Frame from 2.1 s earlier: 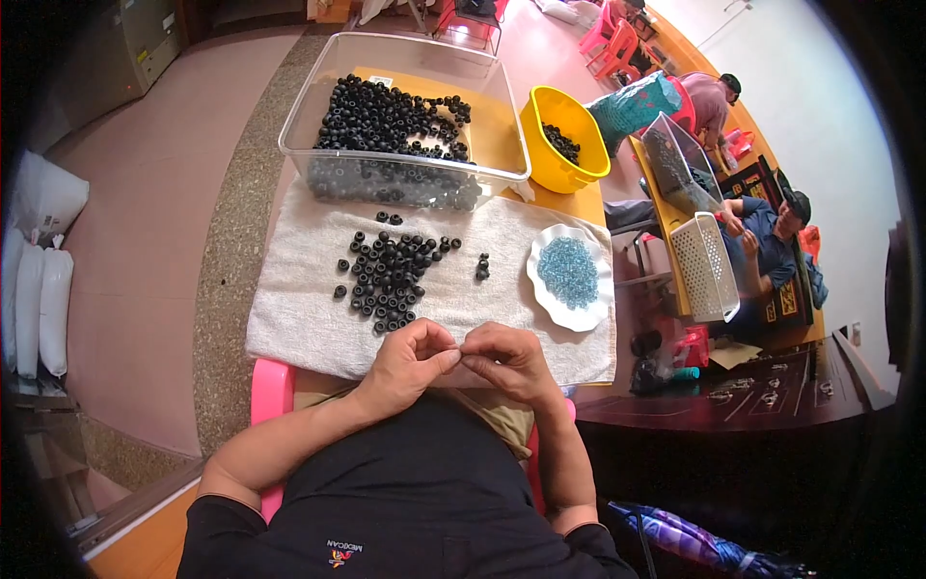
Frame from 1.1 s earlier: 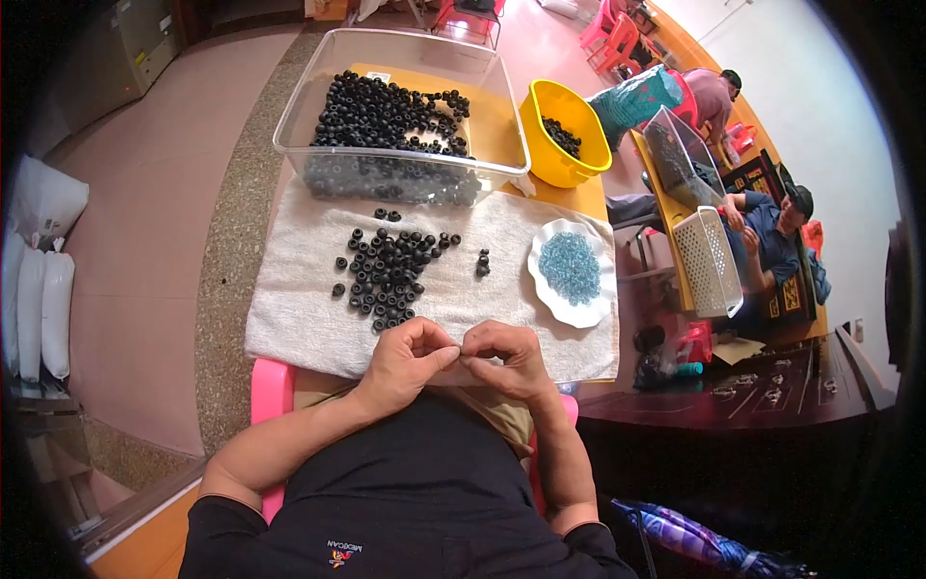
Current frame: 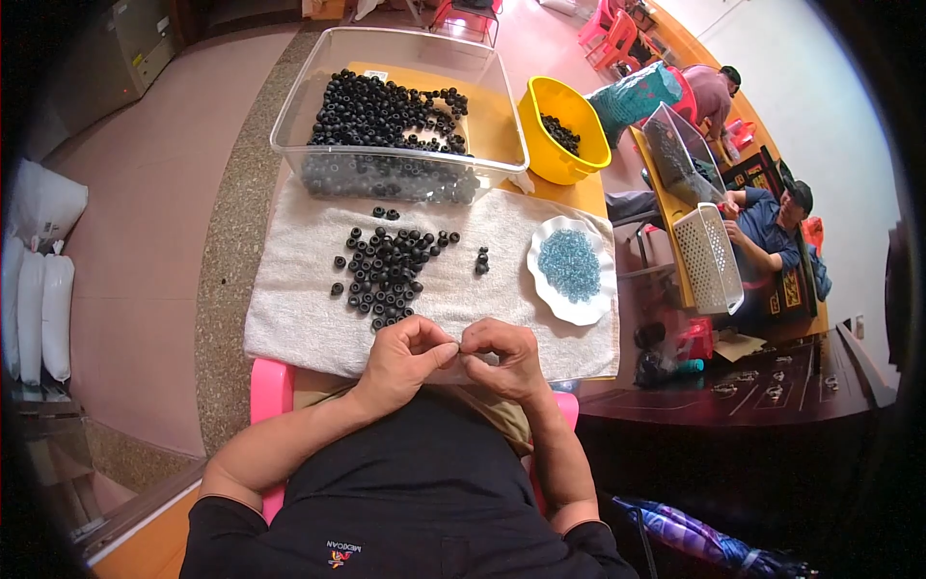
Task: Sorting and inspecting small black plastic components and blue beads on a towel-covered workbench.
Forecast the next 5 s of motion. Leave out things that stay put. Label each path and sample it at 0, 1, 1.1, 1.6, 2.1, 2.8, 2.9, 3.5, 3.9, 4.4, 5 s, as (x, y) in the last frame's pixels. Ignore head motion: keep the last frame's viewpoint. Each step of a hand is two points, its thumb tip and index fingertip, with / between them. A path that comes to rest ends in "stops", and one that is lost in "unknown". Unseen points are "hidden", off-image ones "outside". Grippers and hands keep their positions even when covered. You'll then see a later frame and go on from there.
small black plastic ring: hidden (464, 348) (478, 328) (491, 277) stops
small translucent blue bead: hidden (453, 341) (450, 336) (450, 323) (461, 308) stops
left hand: (450, 347)/(448, 343) (446, 345)/(445, 340) (444, 343)/(443, 338) (441, 329)/(442, 324) (455, 311)/(456, 309) stops
right hand: (471, 357)/(469, 348) (474, 349)/(474, 345) (485, 335)/(484, 332) (513, 281)/(513, 276) (579, 305)/(581, 300) (568, 306)/(568, 296) (567, 304)/(567, 295) (563, 291)/(560, 293) (555, 300)/(556, 300) (550, 320)/(553, 311) (563, 306)/(565, 298)

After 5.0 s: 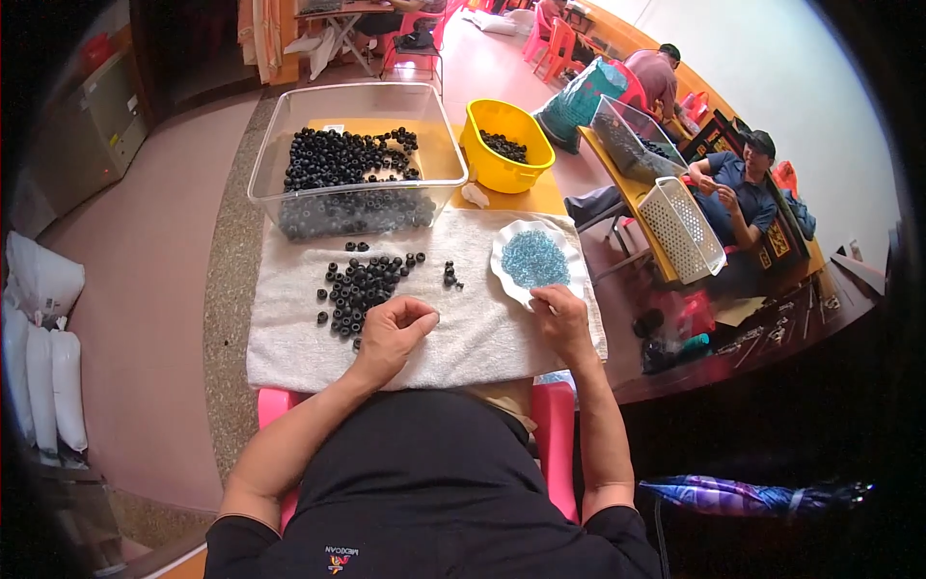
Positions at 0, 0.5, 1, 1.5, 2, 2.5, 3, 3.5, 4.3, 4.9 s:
right hand: (537, 301)/(536, 293) (512, 299)/(511, 295) (456, 324)/(452, 323) (454, 328)/(452, 326) (450, 329)/(449, 325) (443, 330)/(442, 313) (471, 289)/(472, 280) (460, 295)/(461, 293) stops

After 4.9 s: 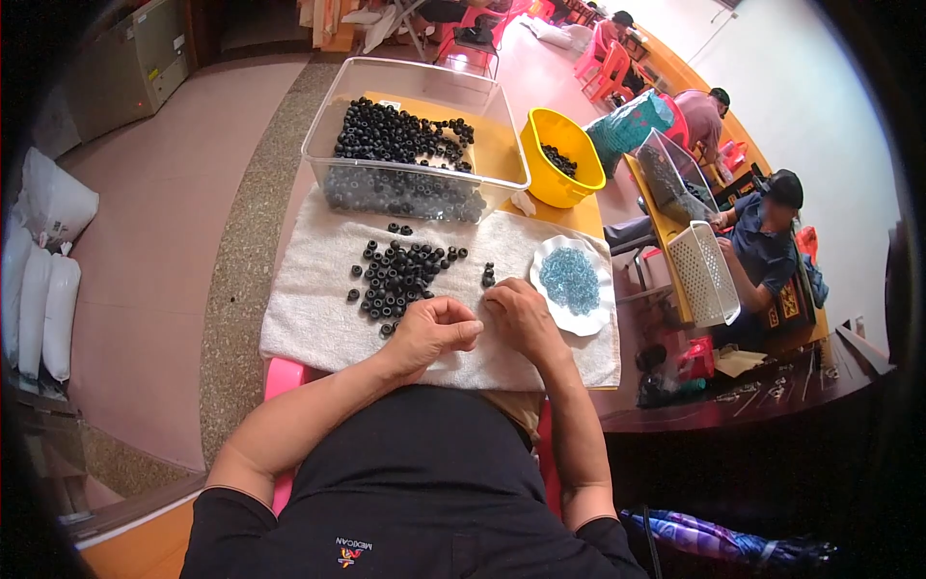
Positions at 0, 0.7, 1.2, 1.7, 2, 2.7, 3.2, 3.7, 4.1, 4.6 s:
right hand: (494, 305)/(493, 299) (498, 311)/(496, 306) (498, 311)/(495, 306) (498, 313)/(497, 307) (500, 316)/(496, 309) (489, 334)/(483, 327) (491, 338)/(487, 334) (491, 339)/(485, 336) (487, 333)/(482, 327) (493, 333)/(490, 313)

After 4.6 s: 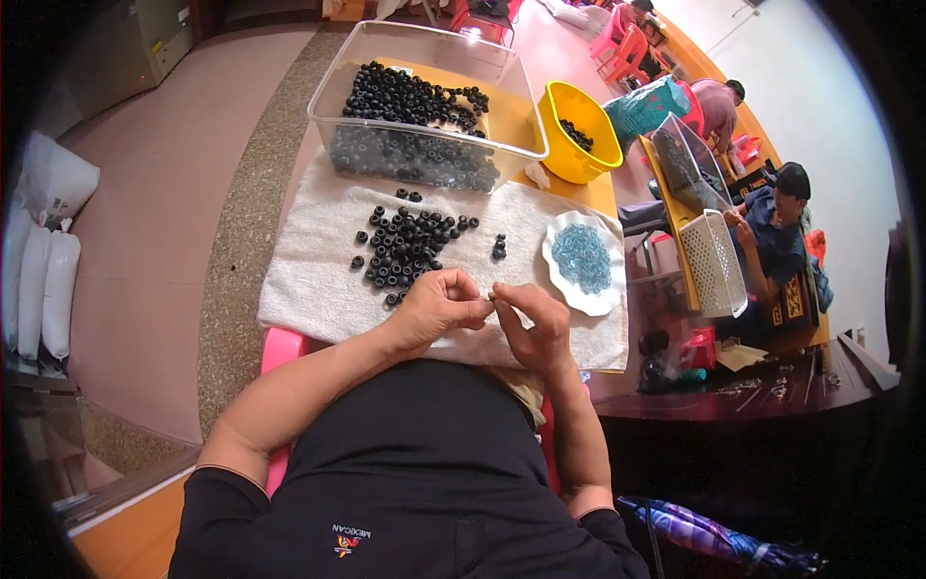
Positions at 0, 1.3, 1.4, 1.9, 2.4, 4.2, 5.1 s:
small black plastic ring: (492, 297) (493, 293) (494, 292) (501, 301) (522, 281) hidden hidden
left hand: (485, 304)/(478, 298) (482, 298)/(485, 295) (481, 296)/(485, 293) (483, 293)/(486, 297) (478, 293)/(482, 296) (495, 313)/(493, 315) (494, 312)/(492, 315)
right hand: (502, 308)/(500, 287) (488, 308)/(504, 285) (488, 307)/(505, 286) (497, 309)/(513, 293) (521, 283)/(529, 270) (471, 232)/(466, 219) (476, 233)/(471, 229)

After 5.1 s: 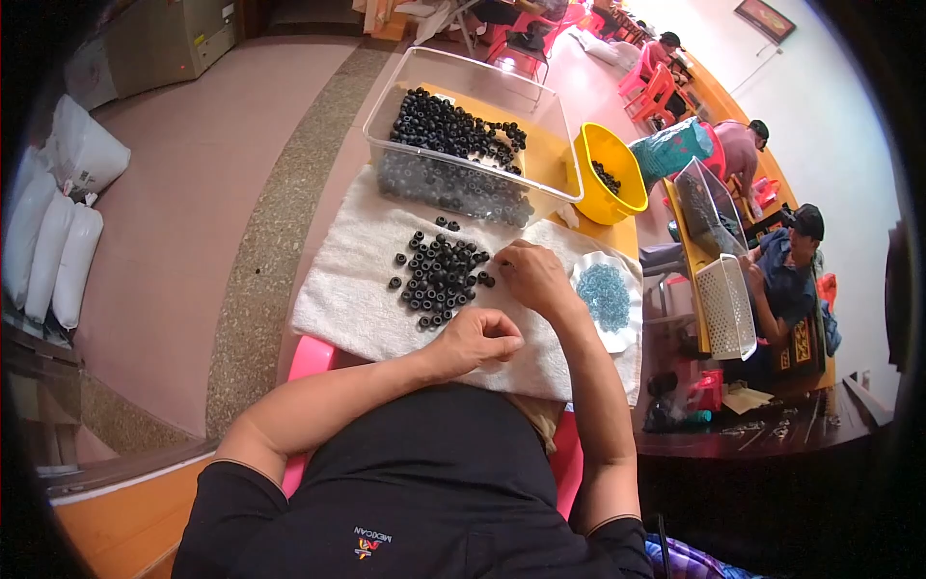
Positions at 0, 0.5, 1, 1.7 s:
right hand: (506, 265)/(502, 261) (538, 273)/(538, 263) (517, 275)/(519, 265) (516, 304)/(516, 292)

